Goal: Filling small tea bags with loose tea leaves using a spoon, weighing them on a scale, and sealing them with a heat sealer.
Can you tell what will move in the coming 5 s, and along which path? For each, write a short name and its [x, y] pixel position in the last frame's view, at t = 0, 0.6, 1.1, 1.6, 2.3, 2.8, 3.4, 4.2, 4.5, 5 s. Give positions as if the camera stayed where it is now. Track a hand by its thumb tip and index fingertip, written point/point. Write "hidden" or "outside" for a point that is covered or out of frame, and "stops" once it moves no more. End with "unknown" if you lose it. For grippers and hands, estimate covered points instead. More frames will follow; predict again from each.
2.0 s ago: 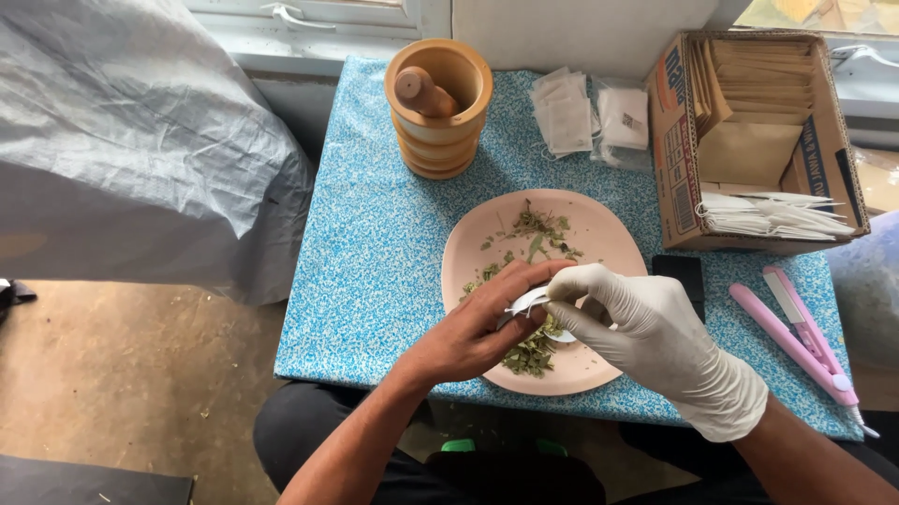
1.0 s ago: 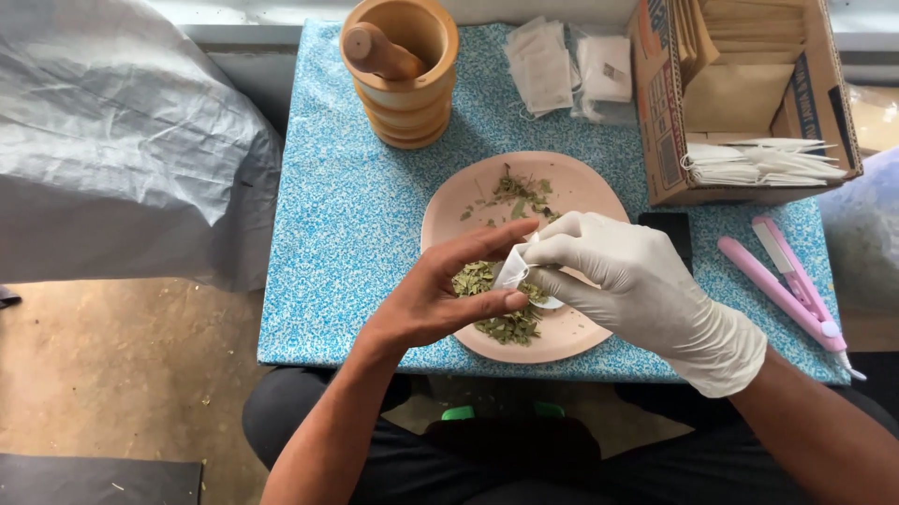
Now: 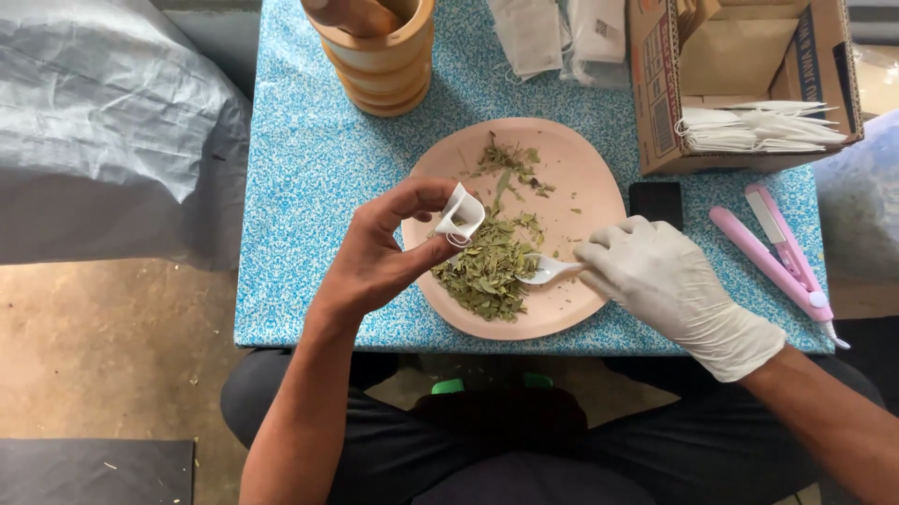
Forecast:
white tea bag: [459, 215] [491, 236] [493, 244] [500, 243] [423, 191] [426, 190] [441, 208] [448, 215] [456, 223] [464, 230]
white plastic spoon: [559, 268] [606, 223] [576, 227] [527, 233] [525, 176] [498, 201] [529, 204] [537, 238] [559, 225] [568, 231]
left hand: [464, 241]/[464, 203] [491, 258]/[496, 213] [497, 267]/[507, 221] [506, 275]/[515, 210] [455, 229]/[439, 159] [455, 231]/[442, 167] [467, 246]/[461, 190] [469, 247]/[471, 200] [475, 256]/[475, 207] [481, 259]/[487, 206]
right hand: [575, 271]/[590, 261] [642, 216]/[645, 203] [612, 210]/[613, 200] [605, 170]/[608, 227] [558, 170]/[553, 164] [519, 182]/[519, 182] [560, 186]/[550, 192] [560, 235]/[547, 226] [581, 219]/[569, 213] [594, 224]/[581, 214]

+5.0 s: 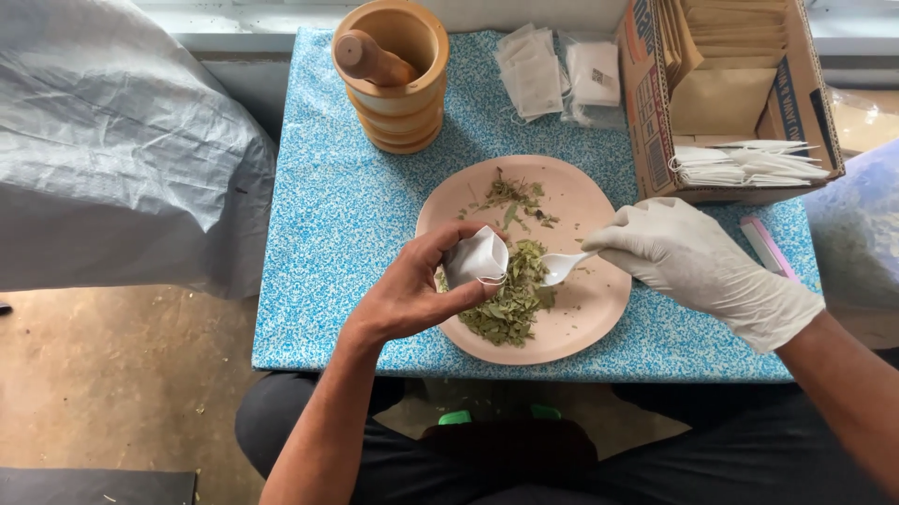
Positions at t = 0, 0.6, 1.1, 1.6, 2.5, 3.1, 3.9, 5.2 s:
white tea bag: [476, 260] [483, 263] [498, 266] [519, 247] [515, 231] [501, 212] [515, 244] [515, 247]
white plastic spoon: [573, 261] [592, 241] [565, 240] [545, 214] [545, 211] [570, 254] [551, 292] [551, 292]
left hand: [492, 286]/[497, 237] [491, 292]/[495, 236] [507, 303]/[506, 234] [478, 264]/[501, 216] [476, 244]/[487, 222] [464, 234]/[470, 220] [490, 255]/[495, 242] [497, 260]/[510, 242]
right hand: [598, 255]/[585, 245] [636, 238]/[606, 224] [598, 235]/[569, 224] [618, 149]/[602, 213] [580, 180]/[595, 210] [607, 279]/[603, 248] [558, 269]/[560, 239] [538, 257]/[534, 247]

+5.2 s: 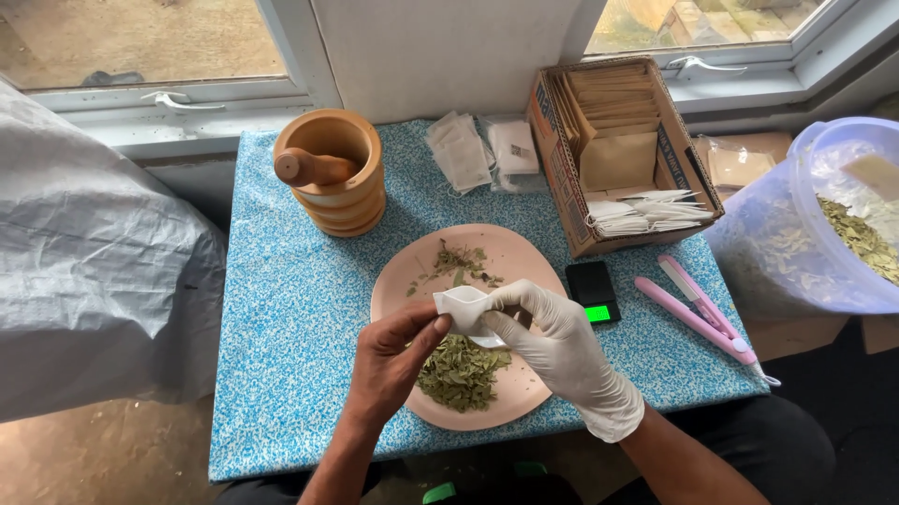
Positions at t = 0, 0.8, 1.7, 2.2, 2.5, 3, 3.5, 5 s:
white tea bag: [465, 309] [507, 345] [603, 274] stops
pink heat sealer: [698, 310] [698, 310] [698, 310] [692, 297] [716, 304] stops
left hand: [447, 326]/[458, 306] [468, 341]/[473, 307] [342, 297]/[346, 276] [334, 292]/[340, 275] [359, 296]/[363, 281] [353, 273]/[354, 279] [341, 269]/[343, 276] [338, 260]/[342, 274]
right hand: [483, 319]/[479, 309] [525, 328]/[518, 312] [673, 269]/[698, 254] [684, 317]/[707, 287] [697, 273]/[703, 261] [665, 262]/[678, 251] [666, 270]/[672, 270] [629, 267]/[634, 278]

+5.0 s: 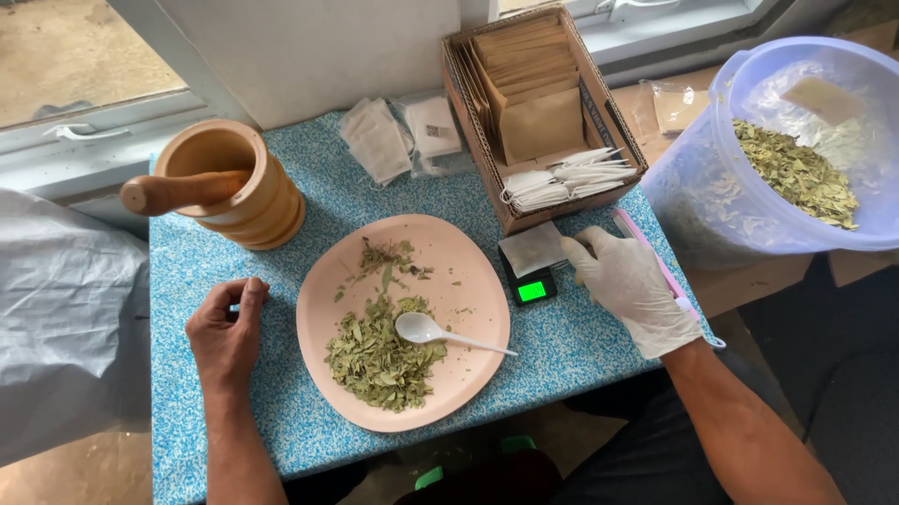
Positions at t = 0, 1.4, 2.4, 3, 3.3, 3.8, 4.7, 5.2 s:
white tea bag: [532, 248] [533, 250] [377, 364] [384, 339] [385, 339] [340, 324] [291, 337] [367, 297]
pink heat sealer: [655, 261] [655, 261] [655, 261] [655, 261] [655, 261] [655, 261] [639, 277] [606, 291]
left hand: [255, 275]/[264, 288] [254, 284]/[260, 286] [369, 370]/[375, 367] [378, 356]/[373, 339] [366, 354]/[374, 339] [357, 351]/[360, 318] [318, 332]/[300, 319] [373, 325]/[298, 258]
right hand: [559, 240]/[573, 249] [569, 243]/[572, 262] [400, 376]/[411, 363] [397, 346]/[388, 328] [403, 345]/[402, 333] [462, 305]/[457, 272] [634, 293]/[660, 282] [575, 321]/[567, 296]

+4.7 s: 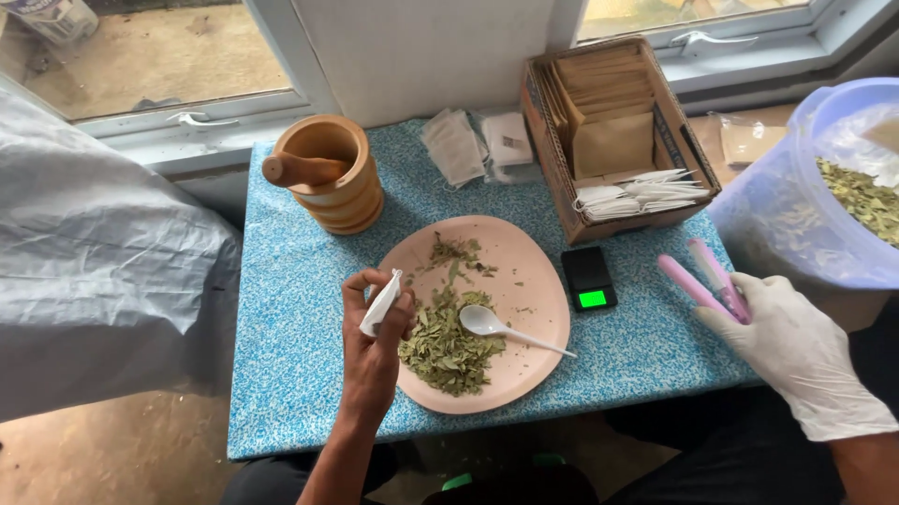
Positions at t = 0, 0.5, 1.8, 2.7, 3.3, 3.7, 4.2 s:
white tea bag: [381, 304] [453, 275] [534, 303] [484, 292] [499, 299] [510, 307] [522, 314]
pink heat sealer: [709, 288] [706, 273] [706, 273] [691, 283] [669, 294] [648, 315] [617, 314]
left hand: [407, 301]/[391, 289] [452, 304]/[406, 229] [535, 318]/[522, 258] [492, 304]/[431, 236] [503, 313]/[492, 299] [513, 323]/[501, 274] [528, 333]/[511, 271]
right hand: [700, 306]/[725, 299] [651, 317]/[639, 296] [523, 299]/[509, 304] [681, 297]/[711, 293] [657, 307]/[604, 271] [660, 349]/[627, 285] [627, 342]/[596, 289]

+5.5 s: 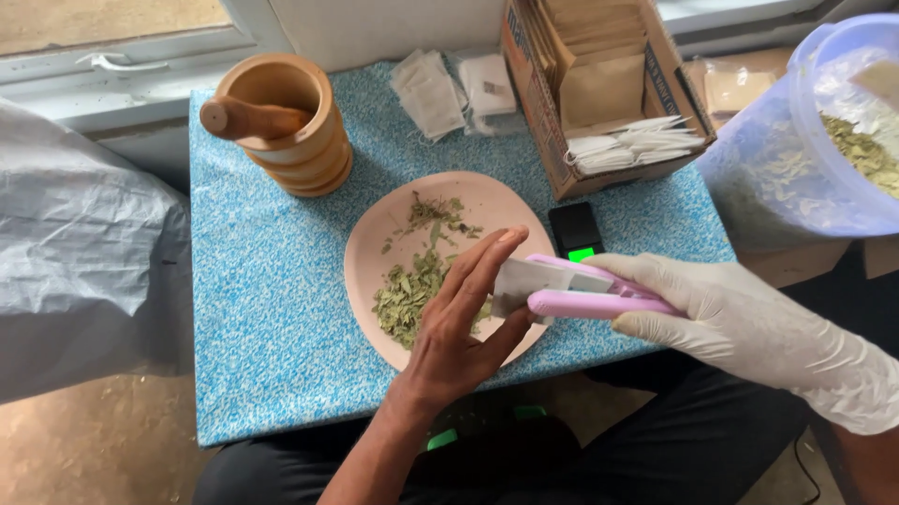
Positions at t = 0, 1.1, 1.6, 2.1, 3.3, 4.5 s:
white tea bag: [524, 289] [528, 303] [530, 305] [529, 303] [474, 266] [483, 256]
pink heat sealer: [601, 292] [570, 280] [573, 284] [575, 282] [507, 238] [515, 227]
left hand: [532, 307]/[513, 240] [537, 305]/[524, 244] [537, 308]/[527, 243] [536, 310]/[522, 238] [479, 270]/[479, 243] [473, 259]/[479, 241]
right hand: [616, 315]/[587, 261] [580, 305]/[557, 265] [578, 307]/[558, 261] [579, 309]/[556, 261] [530, 257]/[505, 227] [538, 243]/[504, 225]

